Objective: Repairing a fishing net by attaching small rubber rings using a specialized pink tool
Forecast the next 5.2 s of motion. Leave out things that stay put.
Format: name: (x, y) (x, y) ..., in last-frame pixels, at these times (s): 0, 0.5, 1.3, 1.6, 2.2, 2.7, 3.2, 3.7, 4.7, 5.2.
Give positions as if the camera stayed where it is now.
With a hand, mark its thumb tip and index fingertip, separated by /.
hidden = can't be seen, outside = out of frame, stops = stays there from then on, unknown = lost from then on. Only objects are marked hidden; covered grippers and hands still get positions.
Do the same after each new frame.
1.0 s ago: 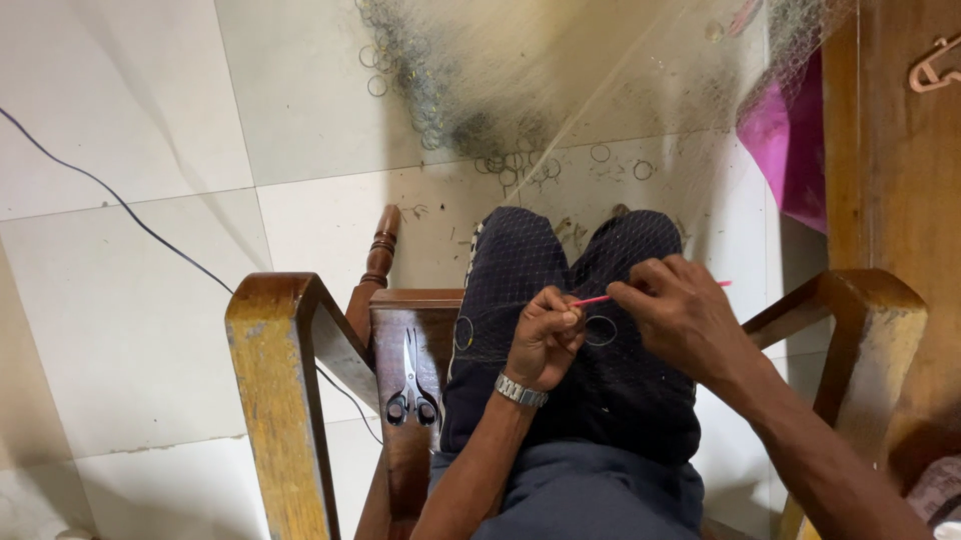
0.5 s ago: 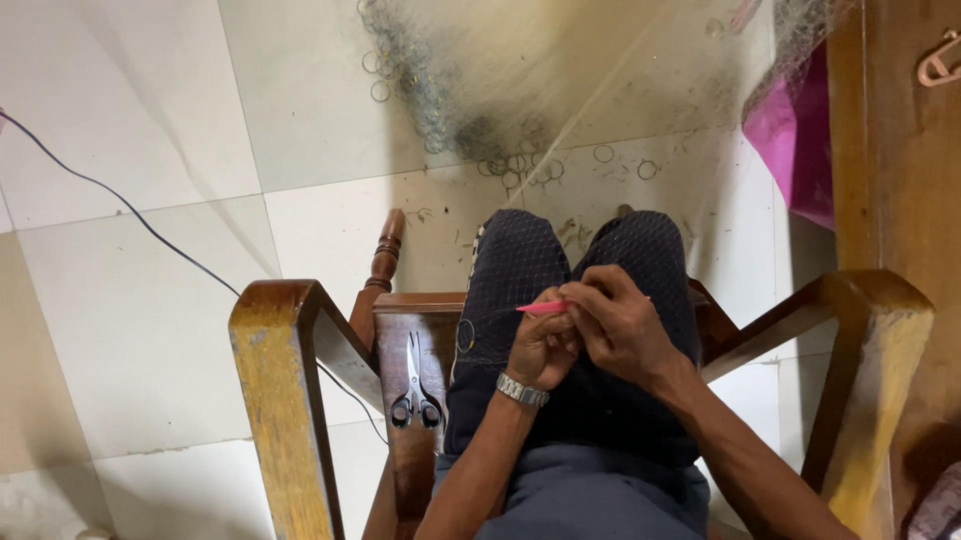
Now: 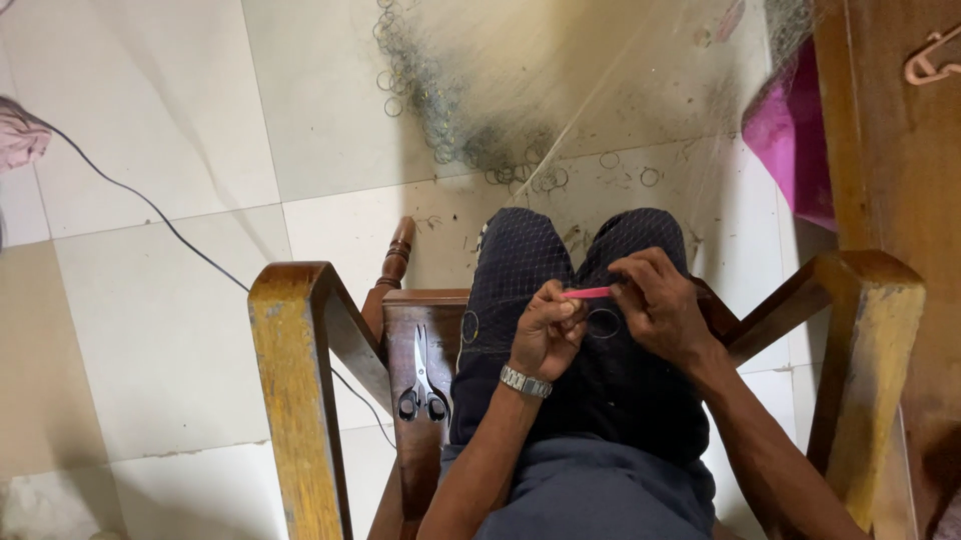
pink netting needle: (604, 291) (600, 285) (637, 271) (635, 268) (594, 289) (555, 294) (538, 278) (560, 289) (529, 286) (470, 410)
right hand: (613, 283)/(608, 269) (606, 279)/(604, 279) (617, 271)/(623, 271) (610, 271)/(617, 279) (590, 286)/(594, 283) (542, 292)/(543, 283) (548, 279)/(550, 267) (594, 307)/(596, 306) (562, 301)/(558, 288) (488, 383)/(467, 397)

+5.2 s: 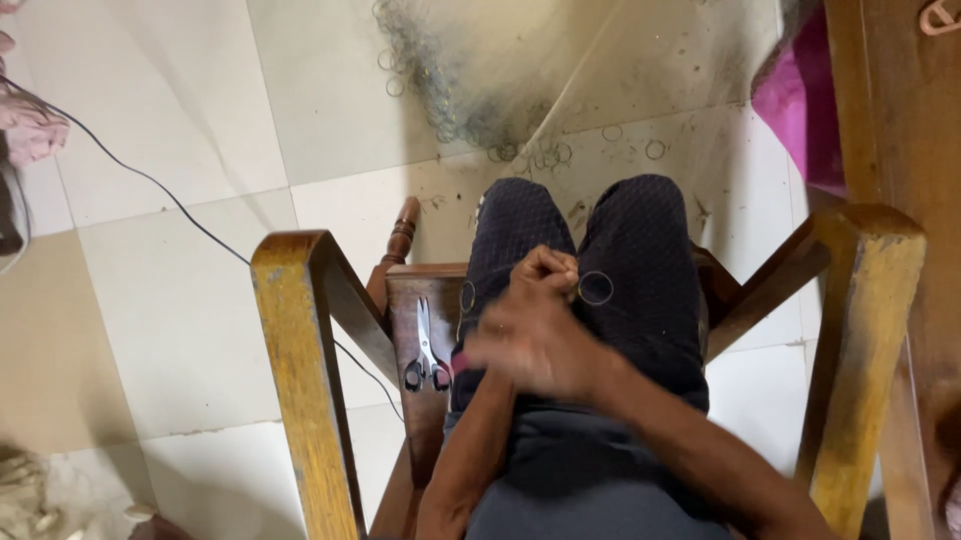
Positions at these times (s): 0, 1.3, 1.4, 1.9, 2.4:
pink netting needle: (466, 361) (436, 397) (437, 395) (519, 441) (534, 446)
left hand: (575, 281)/(559, 277) (579, 273)/(575, 261) (585, 274)/(581, 258) (555, 249)/(580, 256) (562, 258)/(567, 258)
right hand: (483, 335)/(463, 349) (419, 412)/(411, 414) (426, 410)/(420, 413) (504, 454)/(490, 446) (523, 460)/(509, 456)

